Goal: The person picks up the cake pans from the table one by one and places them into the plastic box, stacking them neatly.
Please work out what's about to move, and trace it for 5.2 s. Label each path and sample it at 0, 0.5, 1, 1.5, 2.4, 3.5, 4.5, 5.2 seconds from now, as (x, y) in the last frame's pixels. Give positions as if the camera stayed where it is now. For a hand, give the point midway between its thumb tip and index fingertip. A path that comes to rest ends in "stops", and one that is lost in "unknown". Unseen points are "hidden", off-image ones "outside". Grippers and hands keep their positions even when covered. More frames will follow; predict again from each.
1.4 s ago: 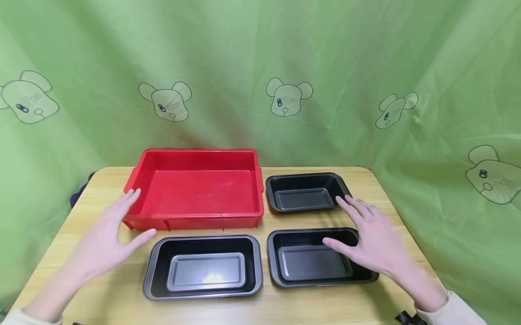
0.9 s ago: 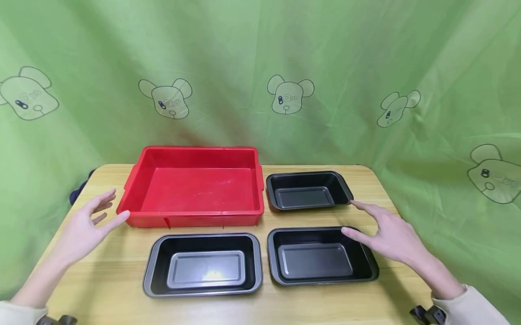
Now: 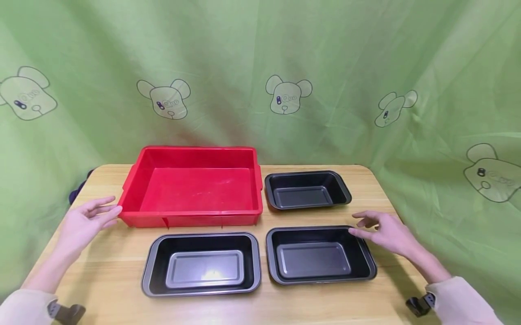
black metal loaf pan: (320, 255) (320, 255) (320, 255) (320, 254) (322, 257) (325, 241) (299, 215) (265, 197)
right hand: (361, 221) (355, 226) (352, 229) (353, 231) (357, 230) (366, 214) (344, 191) (314, 175)

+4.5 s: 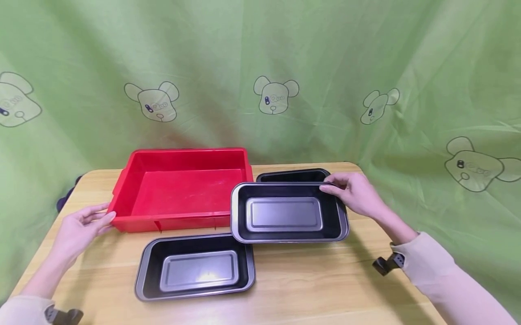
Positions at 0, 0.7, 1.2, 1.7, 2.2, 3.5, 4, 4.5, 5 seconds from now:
black metal loaf pan: (289, 212) (256, 195) (235, 187) (215, 180) (198, 180) (183, 193) (181, 196) (179, 197) (177, 199)
right hand: (333, 187) (303, 172) (281, 163) (263, 156) (245, 157) (227, 171) (226, 175) (225, 177) (226, 180)

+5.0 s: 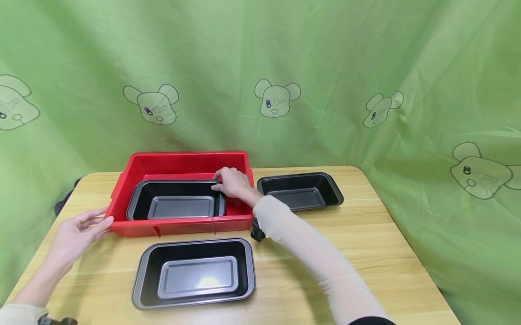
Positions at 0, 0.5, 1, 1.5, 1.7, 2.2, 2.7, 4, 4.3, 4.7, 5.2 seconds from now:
right hand: (226, 183) (229, 178) (239, 179) (252, 188) (256, 192) (265, 210) (264, 228) (246, 240) stops

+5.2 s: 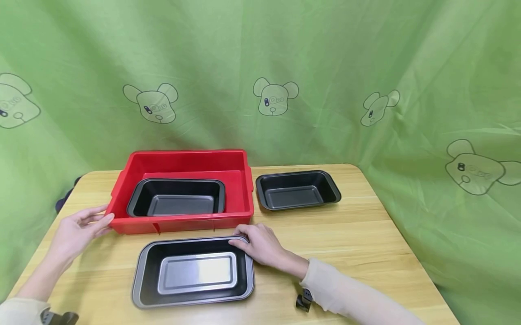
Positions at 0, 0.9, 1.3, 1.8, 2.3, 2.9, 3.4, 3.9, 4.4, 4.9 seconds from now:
black metal loaf pan: (194, 271) (199, 274) (204, 269) (208, 255) (212, 234) (212, 213) (204, 198) (193, 187) (186, 186) (182, 189)
right hand: (244, 239) (249, 241) (254, 238) (261, 226) (268, 207) (266, 187) (257, 173) (246, 165) (237, 163) (231, 167)

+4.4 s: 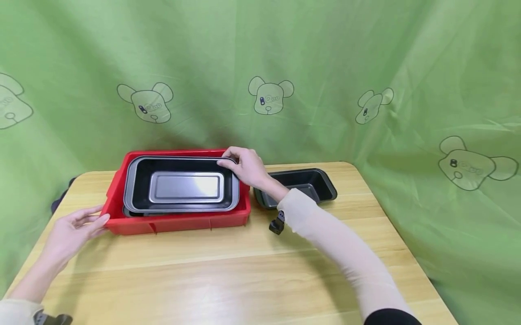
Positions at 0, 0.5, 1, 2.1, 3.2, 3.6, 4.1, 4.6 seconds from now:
black metal loaf pan: (182, 185) (178, 188) (176, 191) (174, 194) (173, 197) stops
right hand: (233, 162) (227, 166) (224, 169) (220, 171) (222, 177) (222, 179) (220, 179) (239, 174)

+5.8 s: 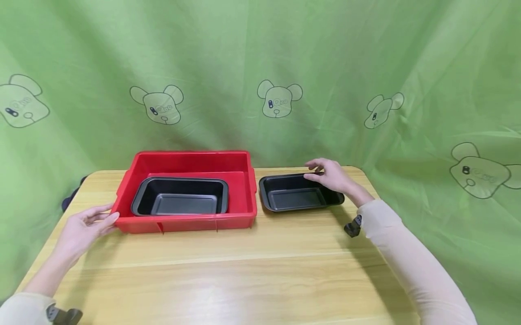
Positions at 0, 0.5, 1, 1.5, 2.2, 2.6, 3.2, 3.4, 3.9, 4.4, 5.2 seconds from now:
right hand: (316, 170) (331, 170) (332, 173) (331, 174) (332, 175) (334, 176) (338, 177) (339, 177) (341, 179) (342, 181) (349, 180)

